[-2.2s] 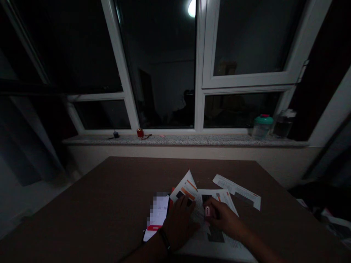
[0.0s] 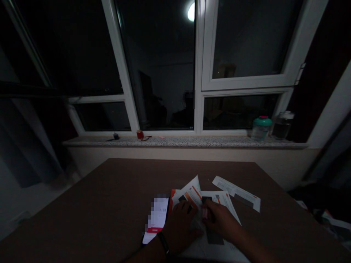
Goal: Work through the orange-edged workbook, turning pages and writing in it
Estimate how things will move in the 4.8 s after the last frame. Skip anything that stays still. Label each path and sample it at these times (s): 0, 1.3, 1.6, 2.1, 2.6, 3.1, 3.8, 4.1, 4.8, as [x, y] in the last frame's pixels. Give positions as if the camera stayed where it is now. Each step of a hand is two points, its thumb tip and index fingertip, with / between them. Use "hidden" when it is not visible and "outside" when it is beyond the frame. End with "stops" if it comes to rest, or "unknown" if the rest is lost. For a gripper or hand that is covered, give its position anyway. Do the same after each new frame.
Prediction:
loose printed page with orange edge: [189, 216] [190, 217] [190, 218] [191, 220] [191, 220] [191, 221] stops
small pink and black pen-like tool: [205, 213] [205, 210] [207, 208] [208, 204] [207, 210] [208, 212] [210, 211] [210, 209] [210, 207]
left hand: [201, 235]/[201, 211] [201, 239]/[203, 213] [203, 240]/[203, 215] [203, 241]/[204, 217] [204, 241]/[203, 219] [203, 242]/[203, 225] [204, 242]/[206, 226] [204, 244]/[206, 226] [204, 243]/[210, 223]
right hand: [208, 221]/[203, 211] [207, 218]/[203, 210] [207, 214]/[204, 208] [208, 209]/[206, 203] [209, 215]/[206, 209] [209, 218]/[207, 212] [210, 217]/[209, 211] [211, 214]/[209, 207] [211, 212]/[208, 206]

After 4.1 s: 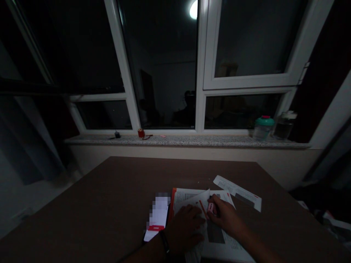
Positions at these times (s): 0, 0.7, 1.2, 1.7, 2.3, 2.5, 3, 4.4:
small pink and black pen-like tool: [211, 207] [211, 206] [211, 202] [210, 209] [211, 205] [211, 208] [211, 208] [214, 200]
left hand: [205, 242]/[207, 225] [204, 242]/[210, 222] [204, 242]/[210, 223] [205, 242]/[210, 225] [204, 237]/[209, 223] [202, 232]/[207, 220] [205, 229]/[207, 219] [204, 229]/[210, 219]
right hand: [211, 213]/[210, 206] [211, 211]/[209, 205] [212, 207]/[209, 200] [212, 214]/[208, 206] [212, 209]/[208, 204] [212, 212]/[208, 206] [213, 213]/[209, 209] [214, 201]/[213, 203]

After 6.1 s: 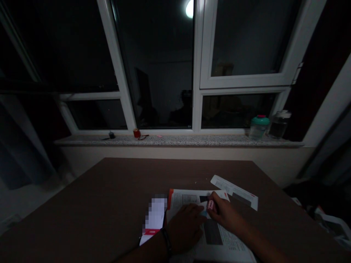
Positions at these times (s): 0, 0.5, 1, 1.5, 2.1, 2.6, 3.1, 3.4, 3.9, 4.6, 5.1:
loose printed page with orange edge: [186, 229] [186, 229] [191, 231] [199, 232] [202, 232] [204, 231] [204, 232] [201, 232] [196, 232] [191, 229] [191, 231]
small pink and black pen-like tool: [211, 205] [213, 193] [213, 197] [210, 209] [210, 203] [209, 215] [210, 206] [207, 216] [208, 206] [205, 210] [206, 212]
left hand: [202, 232]/[209, 222] [201, 231]/[208, 222] [202, 229]/[206, 214] [197, 228]/[201, 212] [203, 243]/[200, 208] [201, 248]/[199, 207] [201, 232]/[199, 208] [199, 224]/[197, 208] [195, 227]/[199, 212] [200, 233]/[205, 214] [200, 233]/[206, 214]
right hand: [210, 210]/[209, 204] [212, 196]/[212, 193] [213, 202]/[211, 197] [214, 216]/[207, 210] [212, 208]/[206, 201] [212, 223]/[204, 214] [212, 213]/[205, 205] [210, 224]/[202, 215] [210, 211]/[207, 204] [209, 216]/[203, 207] [208, 215]/[204, 213]

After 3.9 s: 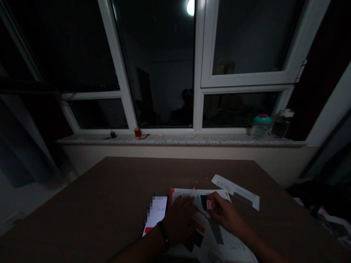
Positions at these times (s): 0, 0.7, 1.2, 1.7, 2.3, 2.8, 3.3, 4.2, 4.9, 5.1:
loose printed page with orange edge: [197, 231] [192, 228] [192, 230] [192, 230] [192, 229] [190, 230] [190, 230] [188, 232] [192, 229] [194, 228]
small pink and black pen-like tool: [209, 205] [205, 209] [206, 211] [207, 208] [207, 204] [208, 212] [207, 204] [208, 203] [210, 203] [207, 204]
left hand: [196, 226]/[200, 211] [201, 232]/[206, 213] [201, 231]/[207, 213] [201, 232]/[206, 216] [202, 233]/[205, 219] [204, 238]/[207, 221] [204, 238]/[207, 219] [205, 239]/[205, 225] [202, 236]/[206, 213] [198, 226]/[203, 208]
right hand: [211, 210]/[208, 203] [209, 215]/[204, 206] [209, 214]/[205, 212] [209, 211]/[208, 215] [208, 204]/[209, 208] [211, 217]/[209, 219] [209, 208]/[210, 211] [210, 205]/[211, 210] [211, 205]/[212, 209] [208, 208]/[210, 212]

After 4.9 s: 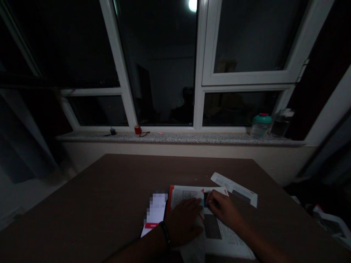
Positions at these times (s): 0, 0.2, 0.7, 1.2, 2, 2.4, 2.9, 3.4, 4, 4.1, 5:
loose printed page with orange edge: [191, 225] [193, 224] [196, 222] [194, 220] [190, 214] [190, 214] [187, 212] [187, 212] [185, 210] [185, 209] [204, 221]
small pink and black pen-like tool: [209, 199] [206, 201] [206, 200] [205, 203] [205, 200] [205, 207] [204, 203] [205, 213] [207, 215] [207, 216] [210, 207]
left hand: [201, 231]/[205, 210] [197, 222]/[202, 204] [199, 229]/[200, 201] [197, 219]/[202, 206] [200, 225]/[200, 201] [201, 223]/[201, 202] [201, 221]/[197, 199] [200, 221]/[197, 199] [199, 219]/[195, 197] [199, 218]/[195, 197] [194, 226]/[206, 210]
right hand: [210, 202]/[211, 205] [207, 205]/[209, 208] [207, 206]/[209, 208] [208, 210]/[209, 211] [206, 206]/[209, 208] [207, 216]/[210, 218] [206, 210]/[207, 211] [210, 222]/[211, 224] [211, 223]/[216, 225] [211, 226]/[218, 227] [212, 211]/[209, 212]

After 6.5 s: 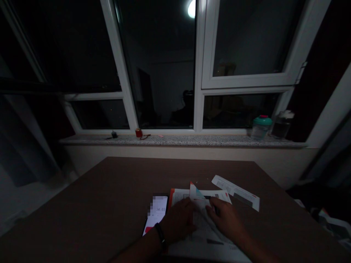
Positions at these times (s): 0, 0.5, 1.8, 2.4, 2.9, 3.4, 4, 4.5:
small pink and black pen-like tool: [213, 207] [222, 201] [220, 200] [220, 203] [218, 202] [212, 207] [205, 216] [212, 205]
left hand: [195, 230]/[197, 214] [195, 222]/[190, 224] [193, 225]/[196, 210] [197, 234]/[200, 213] [202, 245]/[207, 222] [201, 244]/[203, 218] [197, 234]/[203, 207] [194, 225]/[199, 206]
right hand: [209, 207]/[212, 213] [217, 199]/[221, 206] [217, 202]/[217, 200] [220, 207]/[216, 202] [214, 206]/[212, 202] [208, 207]/[207, 209] [207, 218]/[199, 215] [212, 208]/[208, 204]

